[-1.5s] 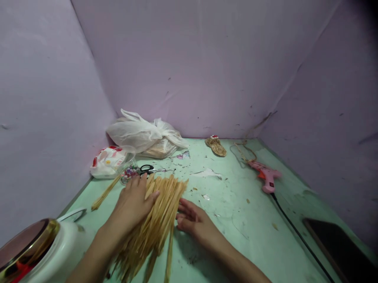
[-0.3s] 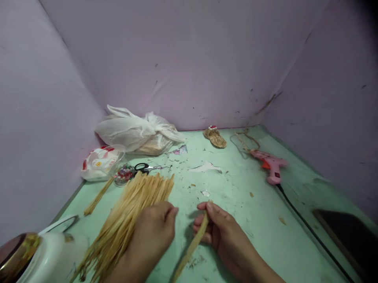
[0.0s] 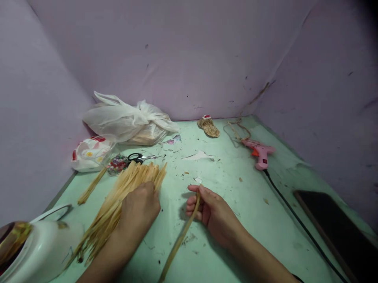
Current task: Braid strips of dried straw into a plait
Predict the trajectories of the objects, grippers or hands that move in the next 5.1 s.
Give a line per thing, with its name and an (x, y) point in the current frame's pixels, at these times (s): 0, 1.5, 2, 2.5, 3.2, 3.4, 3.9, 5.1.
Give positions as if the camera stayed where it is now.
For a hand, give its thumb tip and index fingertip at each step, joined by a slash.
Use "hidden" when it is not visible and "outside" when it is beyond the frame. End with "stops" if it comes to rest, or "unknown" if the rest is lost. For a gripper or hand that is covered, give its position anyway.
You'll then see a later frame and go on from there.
small bundle of straw strips: (182, 236) (193, 223) (204, 229) (207, 228) (204, 224) (204, 224) (202, 226) (213, 210)
left hand: (155, 191)/(153, 195) (190, 214)/(184, 219) (177, 204)/(172, 216) (179, 201)/(171, 213) (187, 221)/(188, 231) (188, 222)/(188, 233) (194, 218)/(190, 231) (186, 238)/(184, 244)
right hand: (199, 185)/(190, 189) (199, 186)/(192, 187) (200, 188)/(196, 190) (200, 188)/(196, 190) (201, 187)/(196, 188) (202, 186)/(196, 186) (200, 188)/(193, 186) (221, 174)/(226, 175)

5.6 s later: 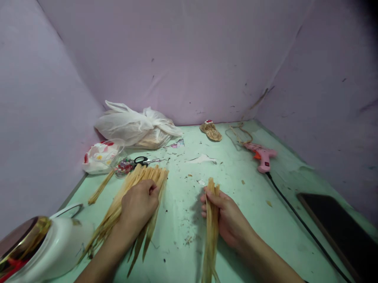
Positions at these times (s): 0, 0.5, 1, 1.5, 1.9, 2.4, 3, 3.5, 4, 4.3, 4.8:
small bundle of straw strips: (211, 228) (201, 230) (206, 230) (204, 233) (205, 232) (197, 226) (192, 226) (193, 223) (193, 221) (194, 223) (196, 227)
right hand: (205, 189)/(206, 193) (197, 196)/(194, 194) (196, 200)/(200, 198) (195, 199)/(195, 208) (199, 193)/(201, 199) (197, 204)/(195, 195) (200, 216)/(190, 194) (199, 208)/(192, 191) (201, 195)/(193, 192) (199, 206)/(195, 196) (197, 196)/(193, 199)

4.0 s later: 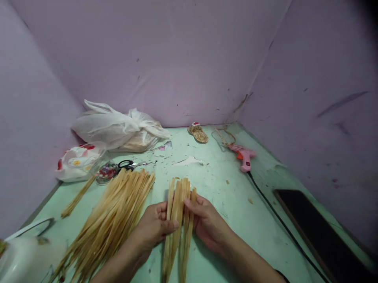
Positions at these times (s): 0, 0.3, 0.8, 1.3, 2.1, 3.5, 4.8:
small bundle of straw strips: (180, 226) (181, 228) (182, 232) (187, 240) (189, 258) (200, 264) (201, 255)
left hand: (186, 225)/(185, 211) (184, 215)/(184, 213) (186, 215)/(180, 233) (172, 203)/(171, 208) (182, 208)/(188, 207) (164, 207)/(175, 192) (168, 238)/(173, 238)
right hand: (187, 198)/(180, 196) (186, 210)/(182, 199) (184, 200)/(181, 203) (183, 203)/(177, 206) (179, 206)/(169, 226) (175, 228)/(169, 236) (177, 232)/(176, 247)

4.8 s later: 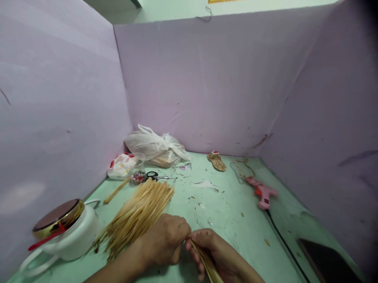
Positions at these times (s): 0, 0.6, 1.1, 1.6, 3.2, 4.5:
small bundle of straw strips: (207, 263) (212, 267) hidden hidden (208, 251) (223, 261)
wide dried husk strip: (117, 190) (117, 190) (117, 190) (117, 190) (128, 189) (197, 223)
left hand: (181, 242)/(184, 244) (186, 230)/(192, 234) (182, 238)/(183, 240) (185, 234)/(182, 239) (137, 179)/(134, 188) (193, 230)/(207, 235)
right hand: (191, 234)/(187, 248) (191, 226)/(194, 238) (187, 231)/(190, 249) (188, 233)/(194, 247) (200, 211)/(196, 225) (200, 222)/(205, 222)

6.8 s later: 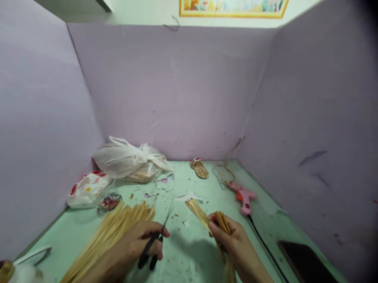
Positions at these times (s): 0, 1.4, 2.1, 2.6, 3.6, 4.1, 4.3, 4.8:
small bundle of straw strips: (228, 253) outside outside outside (224, 279) outside outside outside
wide dried husk strip: (206, 221) (195, 233) (194, 238) (191, 243) (203, 254) (208, 259) (205, 269) (186, 278)
black-handled scissors: (159, 236) (175, 252) (176, 254) (175, 259) (155, 186) (150, 189) stops
left hand: (161, 246)/(169, 237) (175, 274)/(176, 274) (176, 278)/(173, 275) outside/(177, 280) (157, 192)/(156, 191) unknown
right hand: (208, 222)/(209, 225) (198, 237)/(192, 234) (199, 245)/(191, 248) (201, 248)/(193, 254) (203, 227)/(203, 233) (207, 224)/(209, 228) (204, 228)/(207, 231) (187, 241)/(193, 247)

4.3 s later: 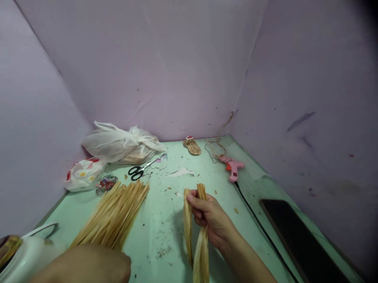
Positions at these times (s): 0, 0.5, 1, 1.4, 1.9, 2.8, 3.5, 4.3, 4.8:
small bundle of straw strips: (202, 238) (193, 245) (188, 238) (189, 241) (187, 244) (187, 242) (188, 242) (189, 234) (206, 228)
wide dried husk strip: (188, 226) (173, 233) (174, 232) (177, 231) (172, 239) (166, 233) (169, 228) (167, 214) (153, 222)
left hand: outside (178, 213)/(173, 215) (173, 213)/(171, 216) (170, 210)/(174, 212) (170, 216)/(174, 222) (176, 212)/(173, 207) (174, 208)/(170, 213) (170, 202)/(167, 210) (169, 200)/(165, 209)
right hand: (188, 194)/(193, 198) (173, 207)/(180, 211) (171, 207)/(176, 213) (174, 205)/(184, 216) (171, 210)/(180, 219) (172, 205)/(176, 212) (169, 214)/(176, 215) (179, 200)/(182, 206) (193, 188)/(199, 192)

